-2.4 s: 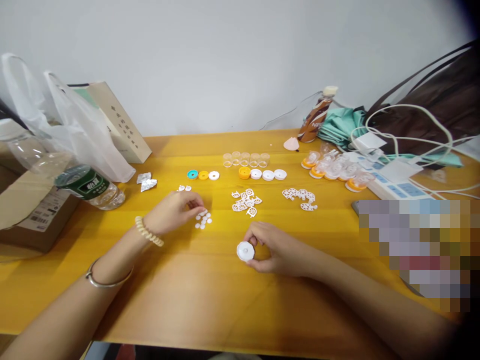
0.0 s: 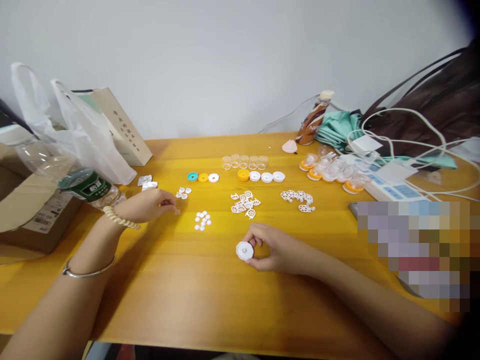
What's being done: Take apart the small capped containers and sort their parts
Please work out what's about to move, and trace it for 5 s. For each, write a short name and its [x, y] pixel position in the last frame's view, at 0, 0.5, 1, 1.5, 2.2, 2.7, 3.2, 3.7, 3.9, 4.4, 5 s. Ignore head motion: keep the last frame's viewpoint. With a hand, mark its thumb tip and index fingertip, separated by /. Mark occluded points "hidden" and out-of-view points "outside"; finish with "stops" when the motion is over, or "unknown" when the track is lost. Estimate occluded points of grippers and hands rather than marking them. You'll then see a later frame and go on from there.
white ring cap: [245, 251] [248, 246] [212, 184] [206, 176] stops
small white disc insert: hidden [244, 252] [244, 250] [244, 250] [247, 247] [193, 192] stops
clear plastic cup: hidden hidden hidden hidden [359, 179] [317, 194] [258, 215] [248, 248] [248, 245] [246, 256] [243, 254]
orange collar cap: hidden hidden hidden hidden [349, 185] [309, 200] [251, 221] [237, 252] [236, 248] [233, 257] [231, 256]
white container cap: hidden hidden hidden hidden hidden hidden [246, 223] [231, 254] [230, 250] [228, 261] [227, 261]
left hand: [177, 207]/[174, 213] [238, 249]/[242, 247] [206, 188]/[208, 188] [205, 178]/[206, 178] [241, 246]/[250, 247] [192, 191]/[196, 193] [213, 206]/[217, 192] [251, 267]/[242, 257] [250, 265]/[245, 255] [251, 269]/[245, 259] [249, 270]/[245, 263]
right hand: [250, 260]/[248, 251] [250, 255]/[247, 244] [246, 250]/[242, 234] [250, 239]/[250, 238] [351, 176]/[371, 167] unknown

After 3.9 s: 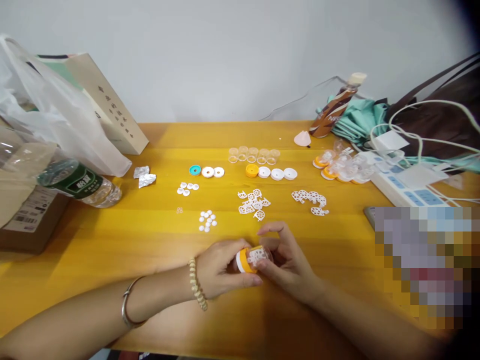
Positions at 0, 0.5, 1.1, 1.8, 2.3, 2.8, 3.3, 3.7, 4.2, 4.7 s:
clear plastic cup: [260, 257] [257, 266] [254, 265] [253, 262] [252, 262] [252, 265] [252, 269] [253, 266] [263, 276] [308, 172]
orange collar cap: [247, 260] [242, 266] [241, 267] [241, 264] [240, 264] [240, 264] [240, 267] [240, 264] [240, 259] [238, 255]
white container cap: [240, 262] [236, 269] [235, 269] [235, 266] [235, 265] [235, 264] [235, 267] [235, 266] [234, 263] [230, 258]
white basket stem: [257, 256] [253, 266] [250, 265] [249, 261] [248, 259] [249, 263] [249, 267] [250, 261] [247, 258] [244, 250]
left hand: [263, 280]/[255, 264] [261, 279]/[254, 267] [260, 281]/[255, 273] [259, 278]/[256, 268] [258, 276]/[256, 266] [254, 279]/[253, 267] [255, 281]/[252, 268] [257, 278]/[255, 266] [251, 279]/[248, 266] [255, 271]/[243, 259]
right hand: [262, 255]/[260, 236] [239, 275]/[252, 262] [248, 275]/[250, 248] [249, 272]/[252, 244] [253, 276]/[251, 253] [249, 279]/[244, 263] [255, 272]/[245, 270] [246, 272]/[246, 263] [258, 275]/[245, 271] [292, 174]/[300, 168]

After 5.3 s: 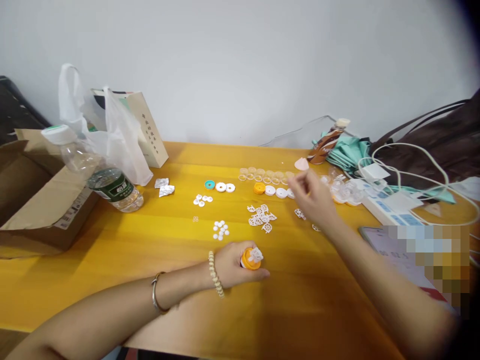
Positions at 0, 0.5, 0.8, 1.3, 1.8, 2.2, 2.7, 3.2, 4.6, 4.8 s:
orange collar cap: [251, 259] [249, 256] [259, 293] [259, 285] stops
white container cap: [245, 263] [243, 260] [251, 298] hidden hidden hidden hidden hidden hidden hidden
white basket stem: [257, 254] [256, 250] [295, 227] [263, 235] [260, 244] [257, 247] [256, 250] [258, 254] [261, 250] [260, 251]
left hand: [269, 275]/[254, 265] [262, 267]/[259, 261] [272, 302]/[262, 288] [267, 298]/[268, 269] [258, 251]/[255, 240] [258, 252]/[260, 238] [262, 258]/[260, 245] [259, 258]/[263, 253] [254, 248]/[258, 246] [254, 248]/[258, 247]
right hand: [285, 184]/[289, 186] [252, 252]/[252, 258] [283, 229]/[281, 236] [263, 239]/[264, 247] [261, 249]/[265, 253] [261, 248]/[257, 249] [260, 248]/[257, 247] [259, 251]/[252, 251] [264, 252]/[258, 250] [263, 250]/[259, 250]

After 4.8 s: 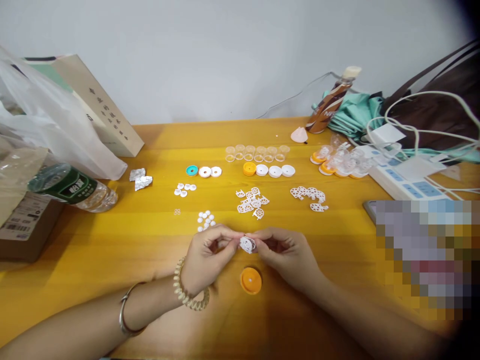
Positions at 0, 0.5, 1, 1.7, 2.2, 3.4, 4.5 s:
white lattice flap: hidden [240, 239] [238, 237] [235, 234] [235, 234] [238, 203] [233, 201]
left hand: [241, 241]/[245, 239] [242, 233]/[244, 230] [245, 237]/[249, 236] [241, 236]/[240, 230] [240, 235]/[237, 235] [240, 208]/[241, 202] [239, 235]/[246, 234]
right hand: [250, 243]/[246, 243] [250, 235]/[247, 232] [253, 235]/[247, 232] [247, 246]/[240, 238] [248, 247]/[241, 242] [251, 236]/[254, 235] [248, 245]/[239, 239]

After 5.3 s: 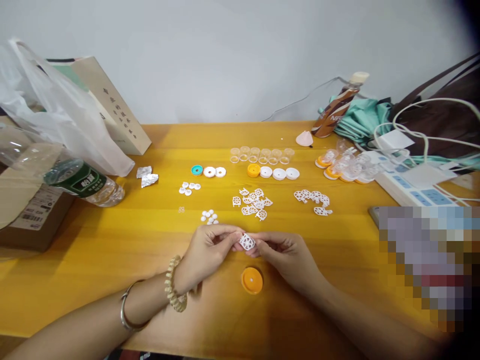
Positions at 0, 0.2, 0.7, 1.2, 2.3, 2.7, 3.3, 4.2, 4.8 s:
white basket stem: [247, 242] [246, 239] [245, 243] [246, 240] [245, 245] [236, 238] [243, 248] [281, 208] [312, 199]
white lattice flap: hidden [251, 240] [250, 245] [252, 242] [252, 248] [254, 245] [270, 208] [269, 213] [269, 213]
left hand: [244, 232]/[250, 236] [243, 232]/[248, 237] [245, 237]/[248, 240] [247, 251]/[251, 233] [244, 254]/[255, 238] [237, 248]/[246, 232] [245, 261]/[249, 232] [245, 255]/[241, 235] [259, 306]/[265, 266]
right hand: [250, 242]/[243, 241] [253, 236]/[247, 240] [247, 255]/[249, 240] [250, 247]/[248, 240] [250, 243]/[256, 247] [255, 237]/[261, 251] [272, 204]/[276, 203] [281, 208]/[281, 207] [311, 196]/[308, 197]

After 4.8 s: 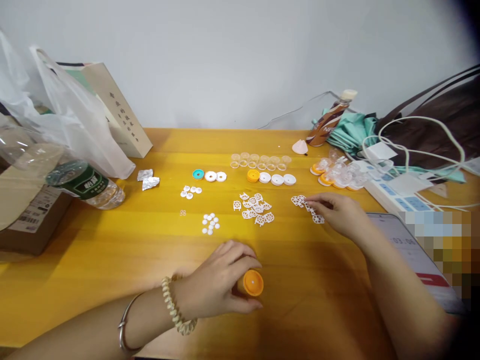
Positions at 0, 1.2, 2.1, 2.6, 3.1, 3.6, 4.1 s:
orange collar cap: [253, 283] [252, 274] [288, 216] [268, 172] stops
white container cap: hidden [246, 276] [252, 266] [252, 266] [252, 265] [255, 261] [251, 253]
left hand: [261, 308]/[266, 268] [262, 293]/[249, 267] [254, 279]/[255, 261] [255, 278]/[255, 261] [253, 277]/[258, 259] [252, 273]/[262, 260] [246, 258]/[255, 257]
right hand: [307, 202]/[305, 203] [249, 279]/[250, 266] [292, 211]/[279, 211] [267, 175]/[265, 163] [266, 188]/[265, 182] [257, 269]/[256, 257] [248, 262]/[254, 251]

